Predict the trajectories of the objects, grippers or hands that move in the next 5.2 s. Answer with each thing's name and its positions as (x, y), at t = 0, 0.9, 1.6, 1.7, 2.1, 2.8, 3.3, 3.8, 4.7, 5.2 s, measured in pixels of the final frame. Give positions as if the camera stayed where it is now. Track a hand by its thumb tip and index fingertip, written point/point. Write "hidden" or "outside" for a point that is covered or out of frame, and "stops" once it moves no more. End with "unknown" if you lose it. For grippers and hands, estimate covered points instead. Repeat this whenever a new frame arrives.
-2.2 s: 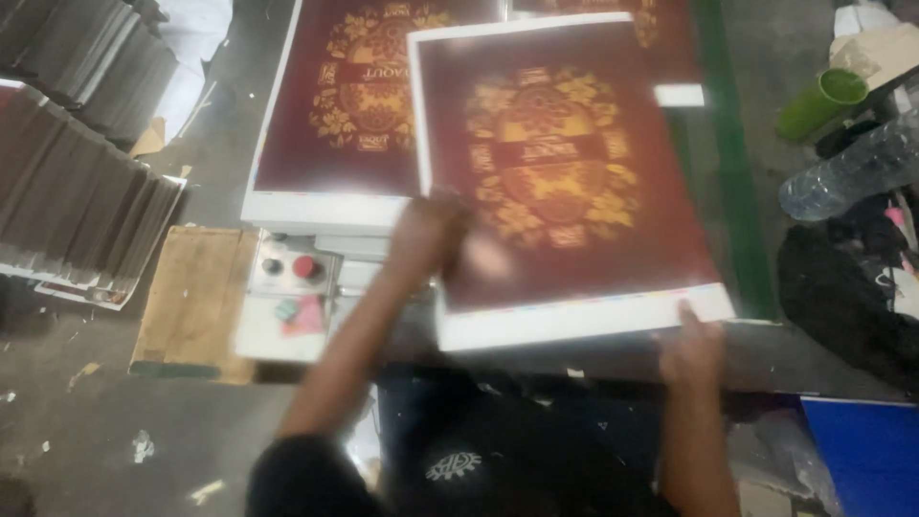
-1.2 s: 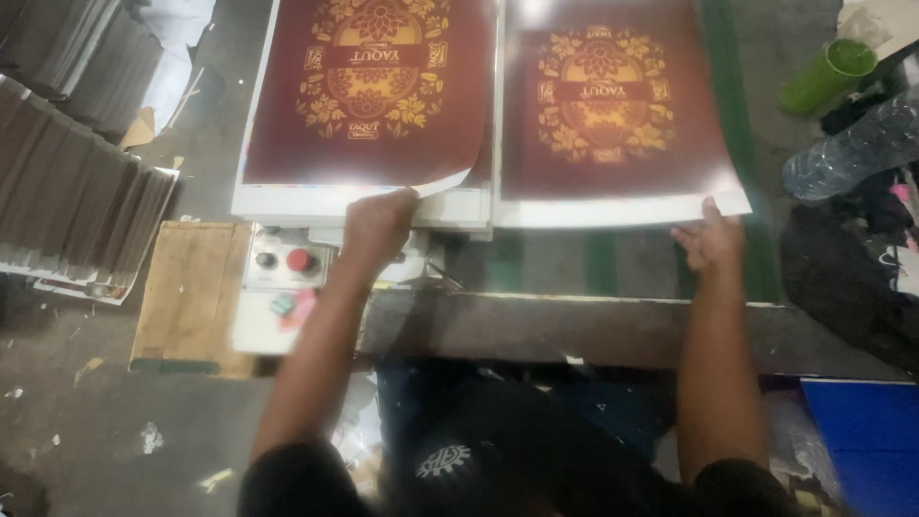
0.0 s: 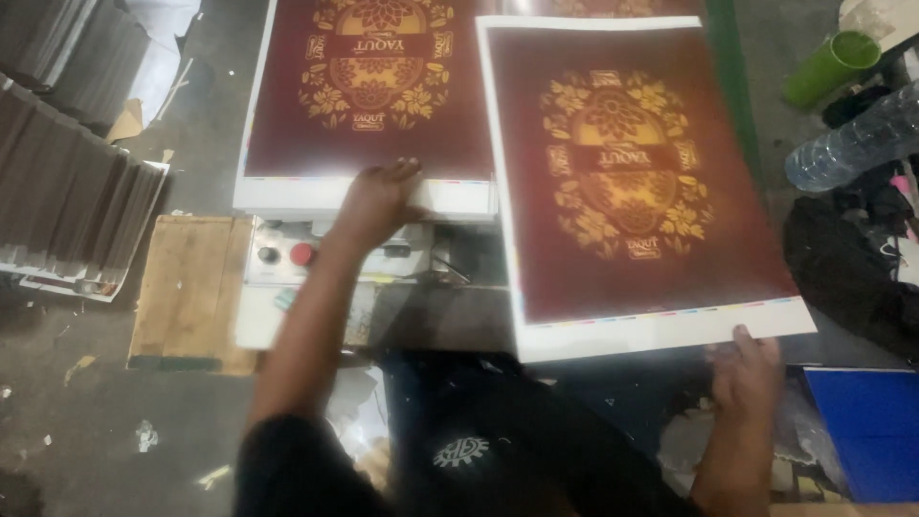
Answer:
maroon and gold printed sheet: (627, 169) (627, 101) (632, 32) (632, 32) (632, 32) hidden hidden hidden hidden hidden
maroon and gold printed sheet: (378, 55) (407, 99) (514, 159) (556, 163) (628, 194) (617, 146) (667, 75) (667, 75) (667, 75) hidden
maroon and gold printed sheet: hidden (368, 64) (368, 64) (368, 64) (368, 64) (405, 107) (491, 153) (572, 175) (624, 193) (621, 55)
maroon and gold printed sheet: hidden hidden hidden hidden hidden (256, 93) (256, 93) (256, 93) (397, 85) (417, 112)
left hand: (428, 218)/(418, 174) (463, 242)/(456, 245) (513, 254)/(514, 241) (470, 212)/(466, 196) (423, 208)/(418, 165) (451, 229)/(446, 223) (561, 311)/(548, 303) (453, 202)/(442, 180) (426, 200)/(428, 199) (473, 250)/(467, 253)
right hand: (737, 327)/(737, 316) (691, 232)/(685, 229) (643, 301)/(644, 289) (670, 317)/(677, 301) (744, 348)/(746, 337) (701, 270)/(703, 261) (597, 305)/(588, 291) (698, 318)/(695, 309) (719, 333)/(724, 320) (685, 287)/(687, 276)

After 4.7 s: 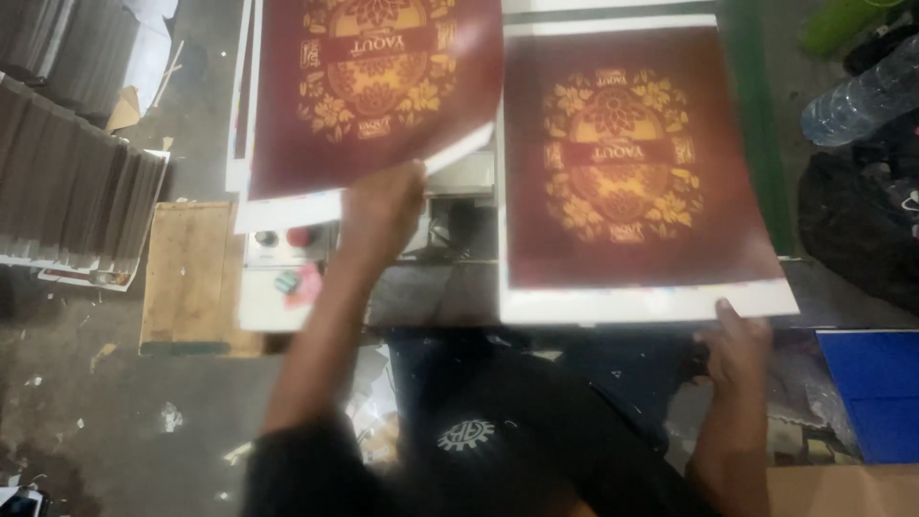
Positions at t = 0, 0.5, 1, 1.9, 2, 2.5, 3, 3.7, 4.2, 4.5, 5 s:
maroon and gold printed sheet: (620, 161) (614, 10) (614, 10) (614, 10) (614, 10) hidden hidden hidden hidden hidden hidden
maroon and gold printed sheet: (376, 55) (397, 82) (469, 135) (647, 176) (640, 174) (616, 115) outside outside outside hidden hidden
maroon and gold printed sheet: hidden (252, 61) (252, 61) (358, 25) (366, 34) (377, 86) (470, 143) (616, 162) (627, 185) (612, 151) (593, 14)
maroon and gold printed sheet: hidden hidden hidden (462, 113) (462, 113) (462, 113) (462, 113) (462, 113) (347, 31) (371, 60) (403, 102)
left hand: (416, 178)/(418, 176) (467, 227)/(460, 230) (552, 277)/(544, 266) (380, 135)/(383, 132) (389, 150)/(389, 154) (454, 209)/(448, 208) (574, 309)/(569, 298) (415, 191)/(405, 145) (366, 134)/(374, 133) (418, 190)/(421, 187) (504, 260)/(495, 257)
right hand: (722, 302)/(728, 288) (687, 256)/(690, 244) (612, 269)/(600, 263) (745, 330)/(742, 322) (736, 329)/(732, 319) (707, 257)/(705, 249) (592, 293)/(574, 284) (745, 310)/(750, 290) (744, 327)/(753, 309) (709, 287)/(714, 276) (645, 272)/(646, 257)

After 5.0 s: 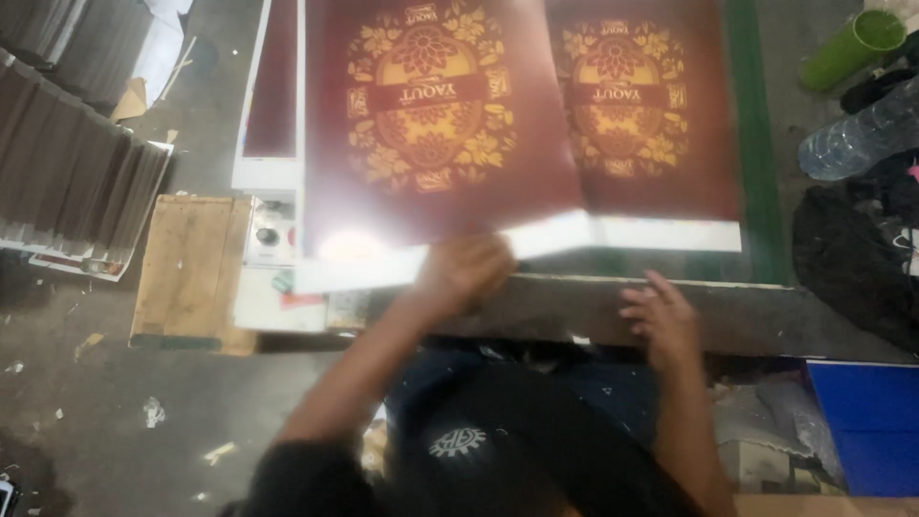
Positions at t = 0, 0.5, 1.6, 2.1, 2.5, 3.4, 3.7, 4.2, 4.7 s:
maroon and gold printed sheet: (428, 108) (502, 143) (616, 183) (627, 94) (627, 94) (627, 94) (627, 94) hidden hidden
maroon and gold printed sheet: (270, 79) (270, 79) (380, 53) (389, 73) (475, 143) (647, 197) (635, 200) (620, 137) (629, 66)
maroon and gold printed sheet: hidden hidden hidden (246, 72) (246, 72) (377, 37) (382, 38) (394, 70) (458, 132)
left hand: (509, 269)/(501, 265) (509, 258)/(511, 250) (404, 167)/(402, 173) (439, 207)/(438, 200) (565, 313)/(551, 305) (410, 186)/(400, 176) (387, 155)/(391, 156) (435, 204)/(437, 203) (563, 316)/(556, 306)
right hand: (646, 289)/(648, 275) (634, 292)/(623, 289) (721, 337)/(722, 324) (699, 272)/(700, 261) (589, 303)/(577, 291) (752, 348)/(752, 334) (733, 352)/(734, 343) (706, 275)/(708, 264) (586, 300)/(575, 286)

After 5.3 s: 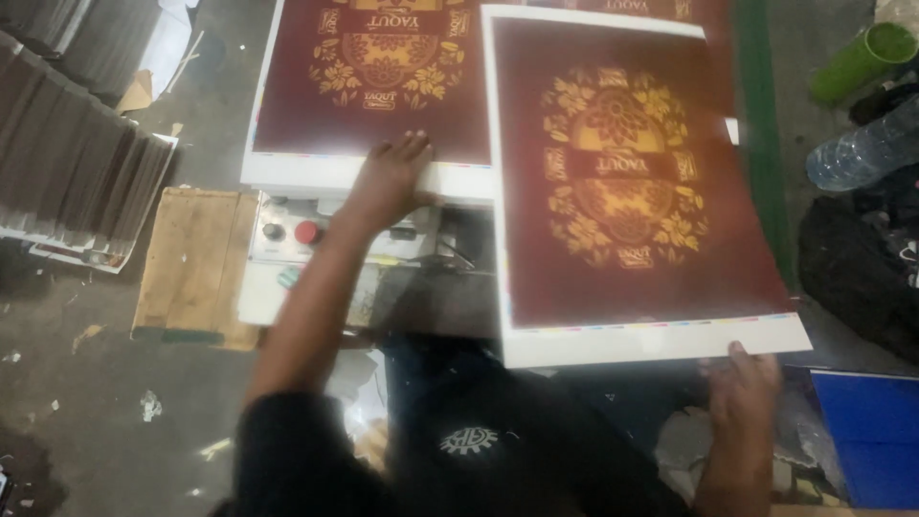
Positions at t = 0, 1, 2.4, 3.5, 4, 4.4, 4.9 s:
maroon and gold printed sheet: (625, 175) (625, 151) (625, 15) hidden hidden hidden hidden
maroon and gold printed sheet: (391, 34) (397, 79) (638, 191) (618, 113) stops
maroon and gold printed sheet: hidden (257, 82) (257, 82) (416, 114) (516, 156) (568, 180) (637, 211)
maroon and gold printed sheet: hidden hidden hidden (247, 118) (247, 118) (247, 118) (343, 73)
left hand: (441, 208)/(429, 147) (437, 204)/(438, 194) (431, 194)/(424, 151) (495, 267)/(482, 265) (554, 287)/(551, 268) (439, 188)/(424, 143) (391, 133)/(397, 132)
right hand: (736, 341)/(735, 326) (714, 297)/(717, 286) (751, 363)/(749, 354) (686, 301)/(694, 288) (657, 304)/(643, 313) unknown

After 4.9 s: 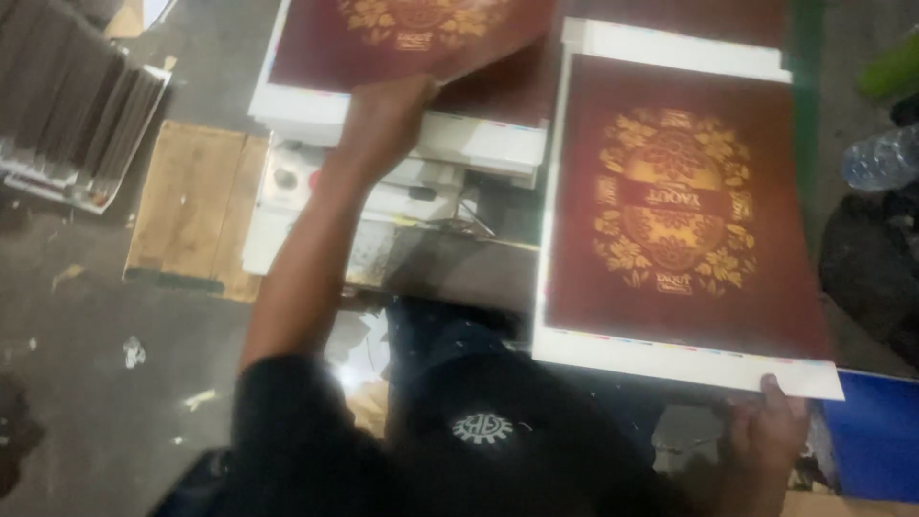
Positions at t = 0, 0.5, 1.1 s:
maroon and gold printed sheet: (675, 208) (684, 145) (766, 81)
maroon and gold printed sheet: (416, 22) (504, 36) (588, 189)
left hand: (424, 98)/(431, 98) (463, 194)/(468, 188) (580, 348)/(580, 336)
right hand: (770, 378)/(767, 366) (753, 292)/(755, 279) (597, 331)/(587, 317)

